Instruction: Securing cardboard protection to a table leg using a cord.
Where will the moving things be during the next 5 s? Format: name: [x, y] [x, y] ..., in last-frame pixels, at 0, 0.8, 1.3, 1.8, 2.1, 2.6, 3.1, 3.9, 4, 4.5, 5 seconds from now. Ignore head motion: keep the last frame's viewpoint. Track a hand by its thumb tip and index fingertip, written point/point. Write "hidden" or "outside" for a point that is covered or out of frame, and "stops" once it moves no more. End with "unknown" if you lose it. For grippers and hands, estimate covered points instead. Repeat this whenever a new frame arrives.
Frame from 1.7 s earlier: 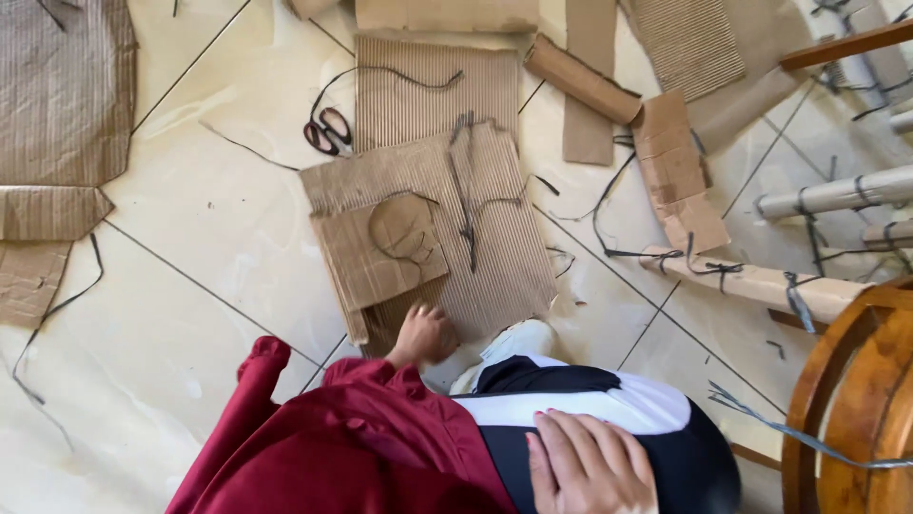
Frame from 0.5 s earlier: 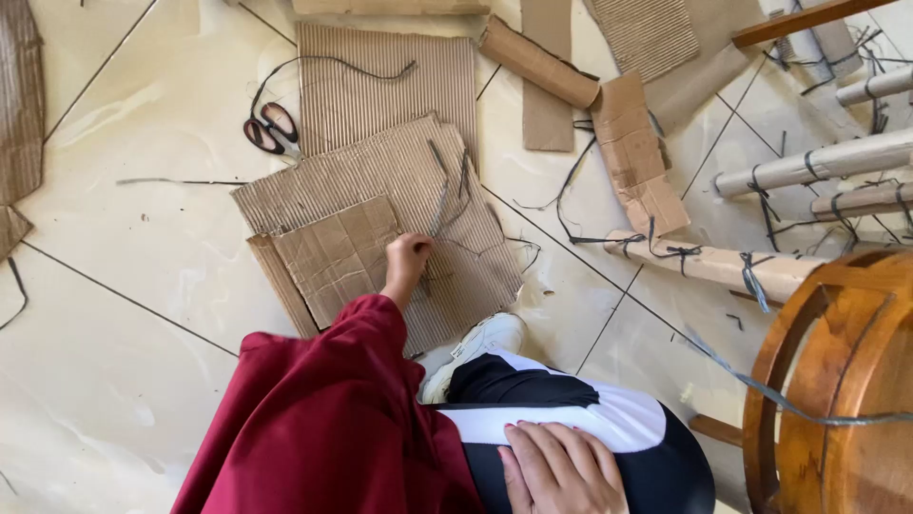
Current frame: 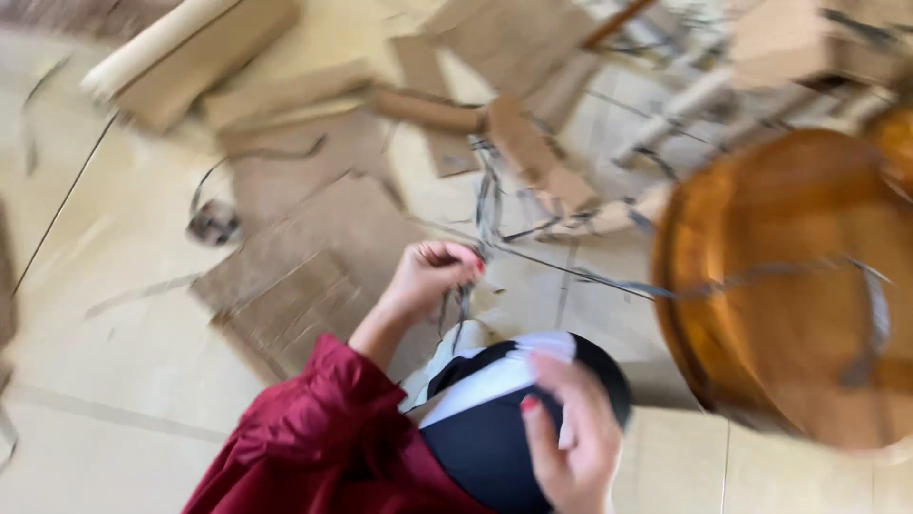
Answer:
dark grey plastic cord: [474, 271] outside [669, 486] [705, 461] [724, 434] [741, 453] [783, 469] [784, 460] [782, 459] [767, 478] [780, 471]
dark grey plastic cord: [464, 293] outside [628, 415] [772, 440] stops
thin curled dark cord: [445, 303] outside [611, 401] [718, 419] stops
left hand: [473, 271]/[472, 264] [642, 438]/[643, 437] [560, 374]/[560, 367] [659, 351]/[649, 338] [634, 340]/[645, 323] [652, 388]/[650, 377] [700, 427]/[711, 437] [686, 427]/[695, 437] [683, 424]/[689, 433] [683, 412]/[698, 435] [687, 427]/[693, 437]
right hand: [527, 404]/[537, 375] outside/[739, 512] [663, 439]/[646, 453] [696, 408]/[702, 400] [686, 415]/[688, 398] [688, 435]/[692, 433] [687, 418]/[688, 421] [708, 438]/[702, 427] [704, 431]/[699, 425] [681, 432]/[678, 428] [694, 423]/[715, 419]

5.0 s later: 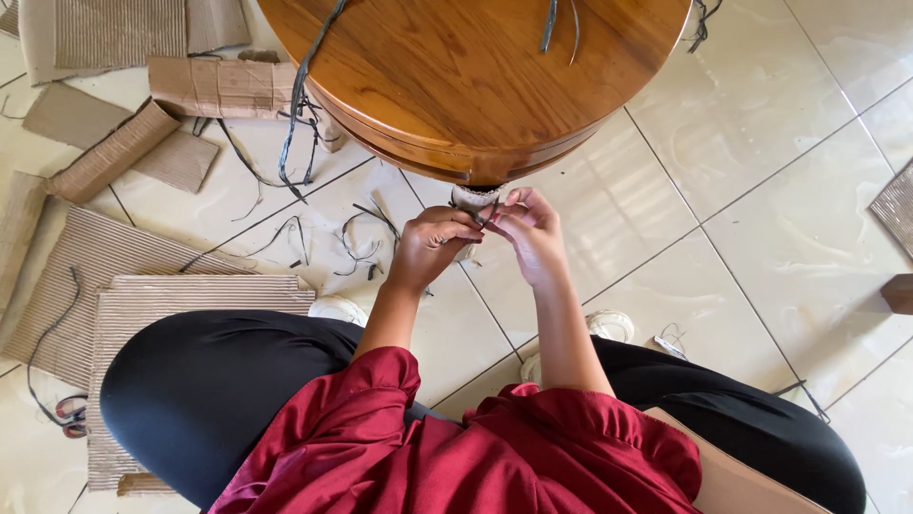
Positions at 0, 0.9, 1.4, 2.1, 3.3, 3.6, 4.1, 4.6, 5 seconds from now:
dark grey plastic cord: [484, 218] [478, 210] [482, 213] [489, 205] [490, 207] [493, 206] [492, 207] [476, 196] [476, 198]
left hand: [477, 234]/[479, 239] [480, 231]/[479, 237] [465, 221]/[461, 224] [462, 213]/[456, 215] [476, 214]/[472, 212] [485, 214]/[489, 213] [491, 212]/[493, 209] [484, 210]/[488, 214] [482, 205]/[484, 210]
right hand: [496, 220]/[506, 202] [481, 222]/[488, 212] [501, 213]/[503, 208] [515, 200]/[506, 207] [522, 209]/[513, 210] [521, 209]/[513, 210] [511, 234]/[500, 233] [487, 214]/[487, 207] [494, 207]/[489, 212]

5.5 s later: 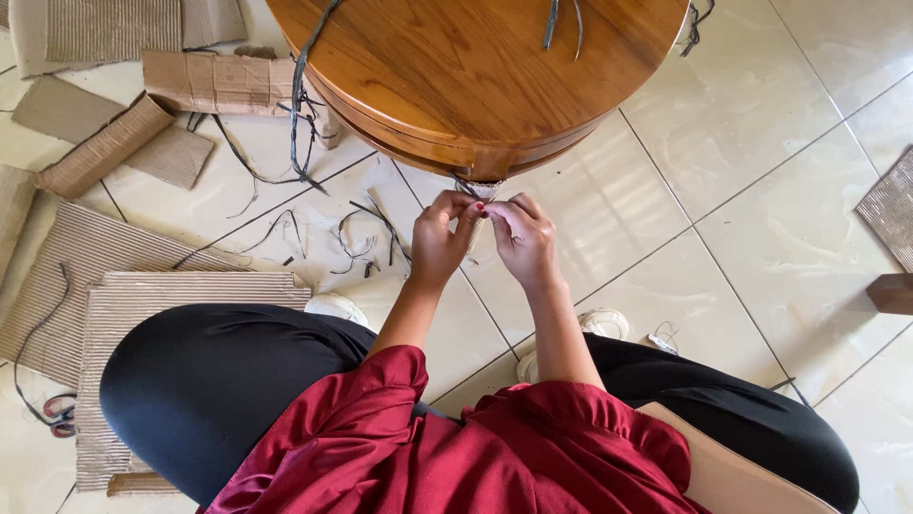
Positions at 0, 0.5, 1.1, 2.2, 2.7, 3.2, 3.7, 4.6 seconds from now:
dark grey plastic cord: [471, 193] [470, 196] [472, 200] [474, 205] [480, 210] [481, 210] [476, 211] [490, 194]
left hand: [480, 204]/[477, 205] [477, 216]/[464, 194] [474, 214]/[462, 200] [471, 220]/[450, 200] [464, 217]/[442, 201] [461, 217]/[438, 202] [436, 209]/[426, 205] [429, 250]/[415, 243]
right hand: [493, 207]/[485, 209] [492, 208]/[482, 210] [486, 210]/[481, 213] [479, 217]/[480, 214] [494, 212]/[490, 220] [500, 209]/[499, 219] [504, 213]/[501, 212] [478, 293]/[475, 290]

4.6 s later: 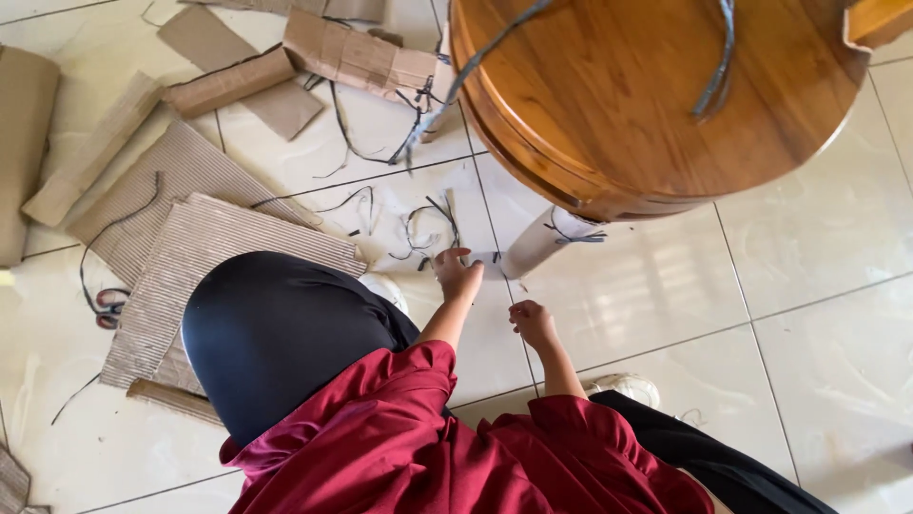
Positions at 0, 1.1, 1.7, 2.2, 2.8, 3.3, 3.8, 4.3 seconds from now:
dark grey plastic cord: [451, 221] [451, 221] [451, 221] [481, 238] [513, 293] [556, 285] [613, 246] [609, 221]
left hand: [481, 264]/[469, 253] [490, 317]/[498, 302] [479, 310]/[486, 289] [485, 308]/[494, 289] [515, 310]/[522, 303] [512, 294]/[514, 289] [513, 231]/[516, 219] [536, 211]/[550, 208]
right hand: [513, 318]/[510, 314] [511, 328]/[507, 326] [513, 332]/[511, 329] [515, 329]/[512, 326] [509, 314]/[510, 285] [556, 278]/[549, 289] [609, 243]/[607, 229] [575, 234]/[573, 207]

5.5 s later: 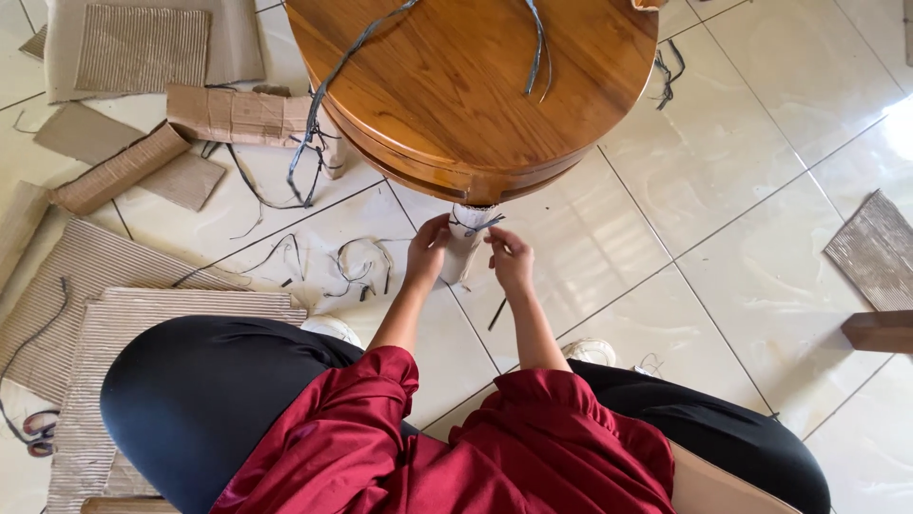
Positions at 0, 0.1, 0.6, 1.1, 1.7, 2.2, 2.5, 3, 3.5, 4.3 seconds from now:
dark grey plastic cord: [501, 304] [502, 299] [505, 281] [497, 283] [448, 244] [456, 248] [453, 274] [465, 258] [459, 264] [457, 263]
left hand: [446, 230]/[449, 214] [448, 224]/[453, 211] [457, 206]/[464, 203] [446, 226]/[443, 216] [441, 249]/[441, 251] [455, 258]/[456, 256] [459, 260]/[460, 257] [464, 267]/[466, 265] [463, 273]/[466, 259] [460, 270]/[464, 267]
right hand: [496, 241]/[489, 230] [497, 236]/[488, 226] [486, 235]/[475, 243] [484, 240]/[477, 251] [493, 244]/[481, 228] [489, 259]/[478, 248] [471, 266]/[467, 261] [474, 269]/[470, 268] [472, 272]/[465, 275] [462, 268]/[461, 268]

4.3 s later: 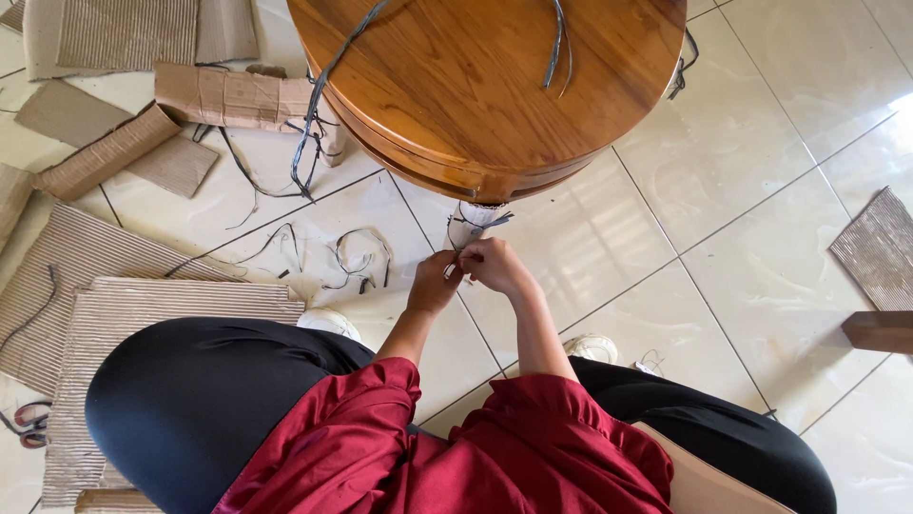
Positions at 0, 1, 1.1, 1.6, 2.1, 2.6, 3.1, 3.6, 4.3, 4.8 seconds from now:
dark grey plastic cord: [456, 260] [455, 260] [455, 260] [454, 261] [453, 263] [458, 267] [460, 278] [468, 271] stops
left hand: [460, 267]/[464, 264] [463, 269]/[461, 266] [463, 269]/[461, 266] [460, 268]/[461, 266] [460, 269]/[462, 268] [463, 273]/[466, 269] [462, 279]/[469, 277] [471, 279]/[476, 278] [462, 266]/[466, 266] [467, 288]/[471, 287]

